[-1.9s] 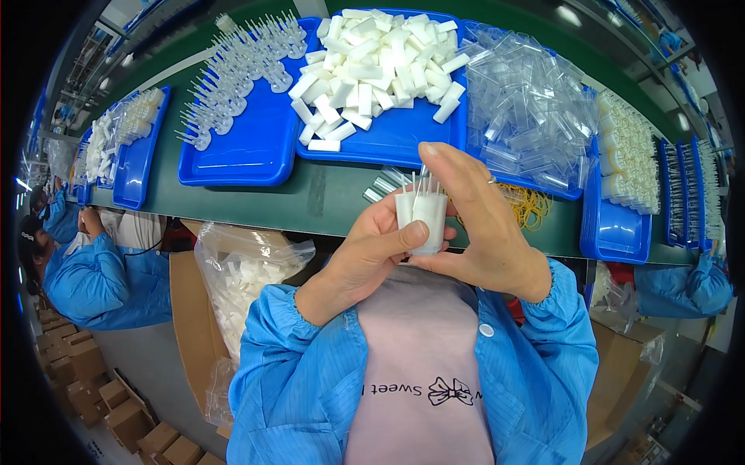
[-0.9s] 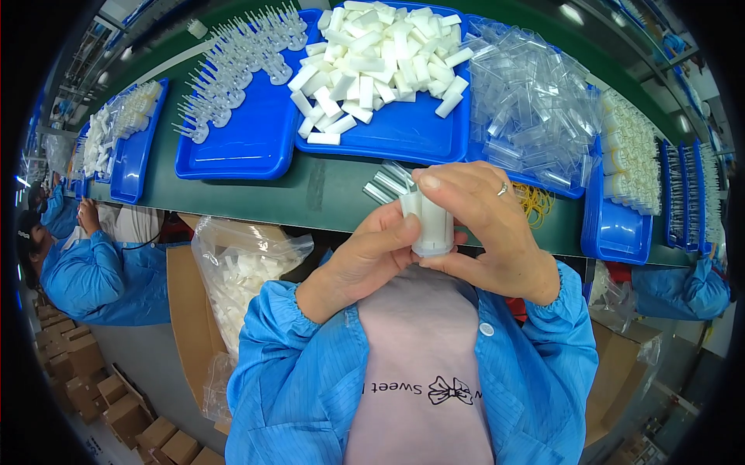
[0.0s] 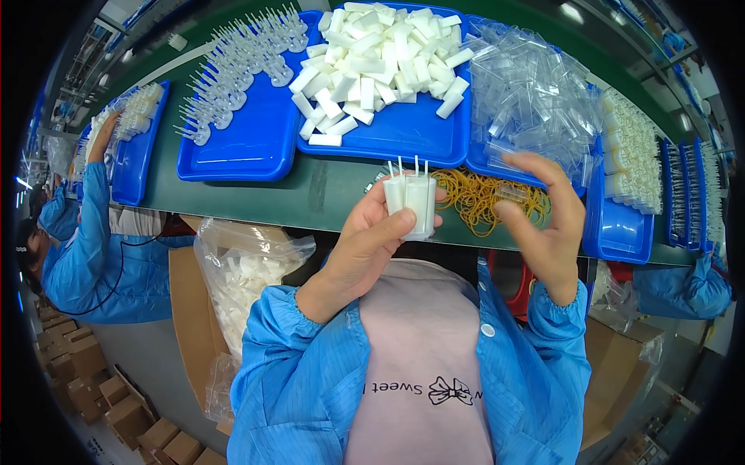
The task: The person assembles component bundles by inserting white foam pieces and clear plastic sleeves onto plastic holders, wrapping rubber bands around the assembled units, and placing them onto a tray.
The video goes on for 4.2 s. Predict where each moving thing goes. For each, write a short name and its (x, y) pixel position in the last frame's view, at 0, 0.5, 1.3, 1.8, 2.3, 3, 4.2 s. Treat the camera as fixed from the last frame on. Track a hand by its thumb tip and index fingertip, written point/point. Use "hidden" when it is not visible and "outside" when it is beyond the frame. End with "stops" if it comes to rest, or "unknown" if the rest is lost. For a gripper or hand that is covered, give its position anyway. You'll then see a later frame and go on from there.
plastic holder with white foam pieces: (411, 206) (424, 201) (434, 224) (432, 228) (430, 232) (423, 248) (426, 232)
clear plastic sleeve: (512, 192) (514, 196) (502, 228) (484, 225) (480, 229) (455, 246) (472, 235)
left hand: (414, 212)/(422, 174) (409, 202)/(423, 172) (430, 245)/(435, 197) (429, 251)/(434, 202) (422, 254)/(430, 203) (418, 260)/(433, 222) (430, 258)/(441, 220)
right hand: (495, 215)/(513, 162) (514, 203)/(518, 186) (499, 232)/(501, 208) (482, 233)/(482, 200) (486, 238)/(493, 210) (477, 272)/(474, 252) (484, 235)/(490, 223)

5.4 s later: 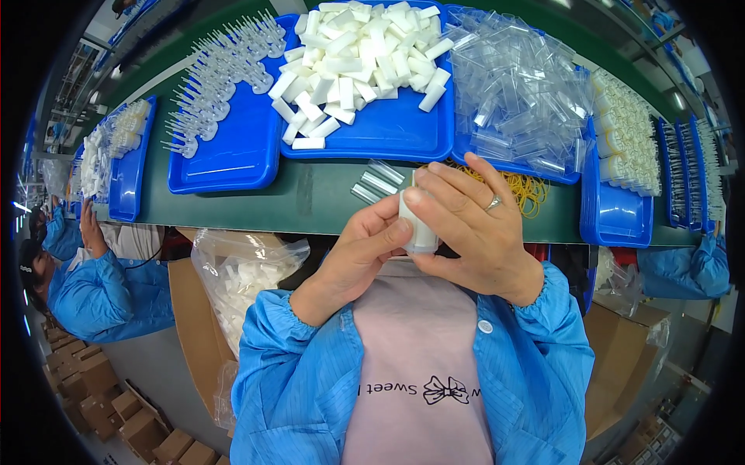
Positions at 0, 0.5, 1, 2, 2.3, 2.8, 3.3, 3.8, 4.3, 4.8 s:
plastic holder with white foam pieces: (419, 221) (380, 197) (364, 194) (354, 200) (369, 209) (370, 218) (373, 228) (370, 229) (374, 233) (382, 230)
clear plastic sleeve: (387, 172) hidden hidden (434, 146) (441, 192) (425, 205) (423, 227) (421, 220) (419, 234) (416, 235)
left hand: (408, 219)/(430, 198) (366, 195)/(388, 176) (363, 201)/(378, 174) (359, 222)/(342, 175) (374, 234)/(358, 184) (380, 246)/(365, 201) (389, 265)/(369, 213) (386, 264)/(372, 221) (386, 264)/(376, 223) (391, 255)/(381, 218)
right hand: (422, 246)/(406, 190) (391, 227)/(378, 159) (383, 228)/(363, 168) (426, 174)/(425, 151) (426, 209)/(454, 155) (413, 226)/(438, 173) (397, 255)/(436, 209) (399, 248)/(436, 198) (401, 257)/(434, 213) (397, 258)/(428, 228)

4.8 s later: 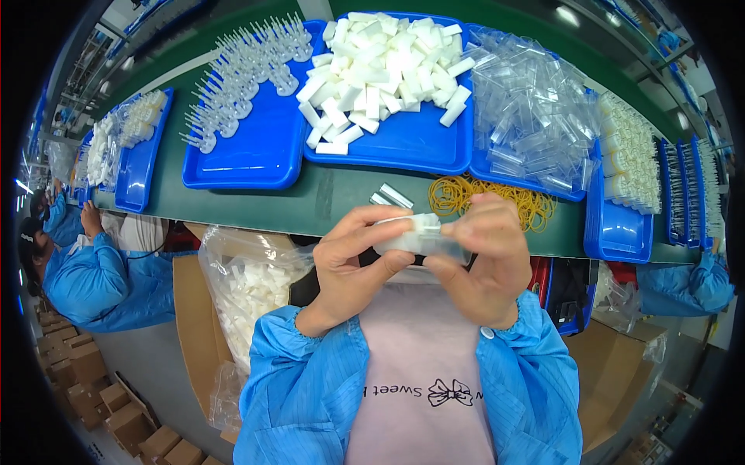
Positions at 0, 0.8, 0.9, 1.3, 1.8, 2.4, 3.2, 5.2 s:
plastic holder with white foam pieces: (406, 235) (406, 234) (404, 236) (412, 236) (423, 232) (443, 233) (449, 240) (460, 244)
clear plastic sleeve: (440, 241) (429, 267) (424, 280) (418, 284) (447, 276) (467, 266) (483, 266) (476, 211)
left hand: (413, 260)/(407, 223) (413, 258)/(383, 199) (409, 256)/(378, 206) (410, 251)/(397, 215) (417, 263)/(408, 245) (434, 256)/(438, 237) (442, 267)/(450, 249) (451, 226)/(472, 227)
right hand: (422, 262)/(456, 233) (421, 279)/(424, 281) (419, 284)/(416, 299) (417, 301)/(415, 318) (437, 290)/(451, 305) (452, 278)/(481, 286) (459, 281)/(506, 277) (486, 228)/(481, 178)

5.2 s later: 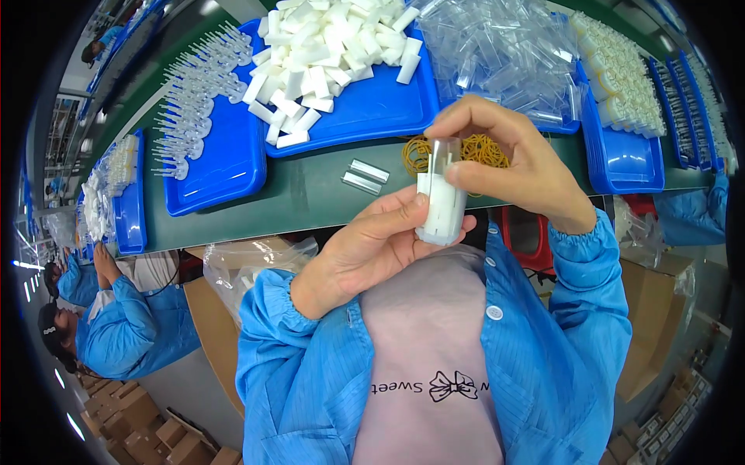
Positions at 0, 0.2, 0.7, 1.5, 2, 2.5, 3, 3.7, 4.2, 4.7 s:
plastic holder with white foam pieces: (440, 208) (432, 181) (427, 177) (266, 161) (283, 161) (311, 168) (358, 191) (351, 189) (350, 200) (357, 185)
clear plastic sleeve: (443, 169) (434, 142) (432, 176) hidden hidden hidden hidden hidden hidden hidden
clear plastic sleeve: (369, 171) (369, 171) (369, 171) (369, 171) (385, 155) (412, 130) (419, 169) (396, 178) (391, 185) (383, 173)
left hand: (422, 191)/(452, 186) (413, 170)/(443, 165) (409, 159)/(432, 146) (230, 171)/(258, 137) (257, 171)/(265, 136) (294, 186)/(293, 142) (376, 220)/(349, 172) (377, 212)/(351, 172) (379, 221)/(353, 183) (380, 207)/(361, 169)
right hand: (458, 185)/(441, 130) (450, 228)/(432, 106) (432, 202)/(413, 141) (395, 167)/(392, 159) (371, 179)/(353, 167) (383, 149)/(388, 123) (401, 139)/(426, 143) (389, 173)/(407, 168) (386, 173)/(398, 170) (382, 164)/(395, 165)

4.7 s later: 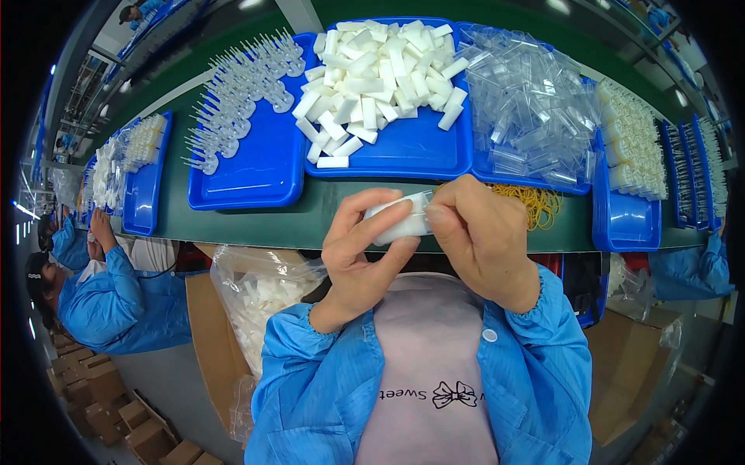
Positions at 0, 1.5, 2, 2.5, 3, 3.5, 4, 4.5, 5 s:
plastic holder with white foam pieces: (398, 219) (418, 234) (410, 227) (396, 211) (360, 212) (370, 207) (392, 223) (397, 233) (398, 236)
clear plastic sleeve: (428, 213) (417, 208) (413, 222) hidden hidden hidden hidden hidden hidden
clear plastic sleeve: hidden hidden hidden hidden (398, 232) (393, 233) (475, 194) (467, 221) (454, 225)
left hand: (414, 241)/(407, 205) (395, 206)/(429, 193) (386, 200)/(416, 185) (377, 201)/(405, 189) (317, 198)/(356, 171) (370, 217)/(363, 178) (401, 246)/(381, 200) (411, 259)/(393, 213) (417, 266)/(398, 217)
right hand: (432, 206)/(441, 208) (420, 257)/(400, 172) (414, 254)/(388, 187) (407, 238)/(390, 181) (410, 232)/(413, 217) (405, 241)/(400, 222) (484, 188)/(475, 181) (465, 216)/(469, 207) (456, 218)/(457, 213)

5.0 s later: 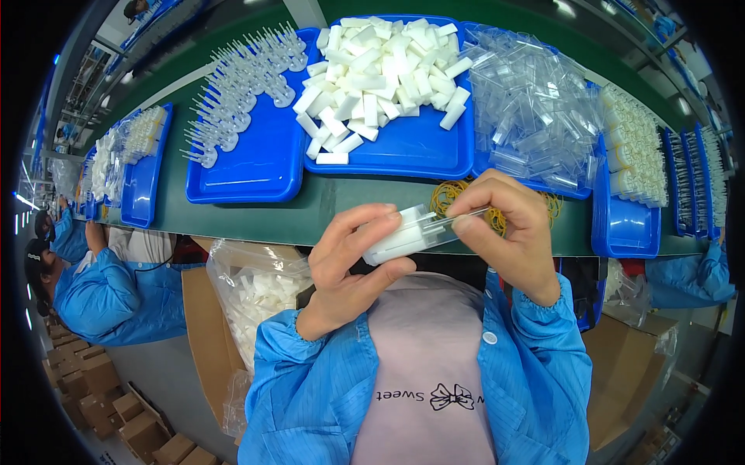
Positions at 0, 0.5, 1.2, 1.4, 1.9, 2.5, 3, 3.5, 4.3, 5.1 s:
plastic holder with white foam pieces: (396, 236) (387, 238) (385, 240) (387, 243) (399, 241) (412, 236) (422, 232) (447, 239) (407, 222) (413, 221)
clear plastic sleeve: (453, 227) (442, 228) (437, 238) (439, 241) (448, 237) (445, 234) (458, 221) (458, 220) hidden hidden
left hand: (414, 267)/(397, 217) (406, 266)/(389, 221) (402, 262)/(396, 230) (399, 261)/(398, 235) (410, 259)/(412, 228) unknown
right hand: (455, 220)/(456, 215) (445, 232)/(445, 219) (440, 244)/(450, 224) (439, 245)/(447, 225) (451, 235)/(447, 228) (456, 227)/(449, 223) (460, 216)/(460, 212) (444, 276)/(456, 178) (455, 251)/(466, 179) (494, 195)/(498, 197)

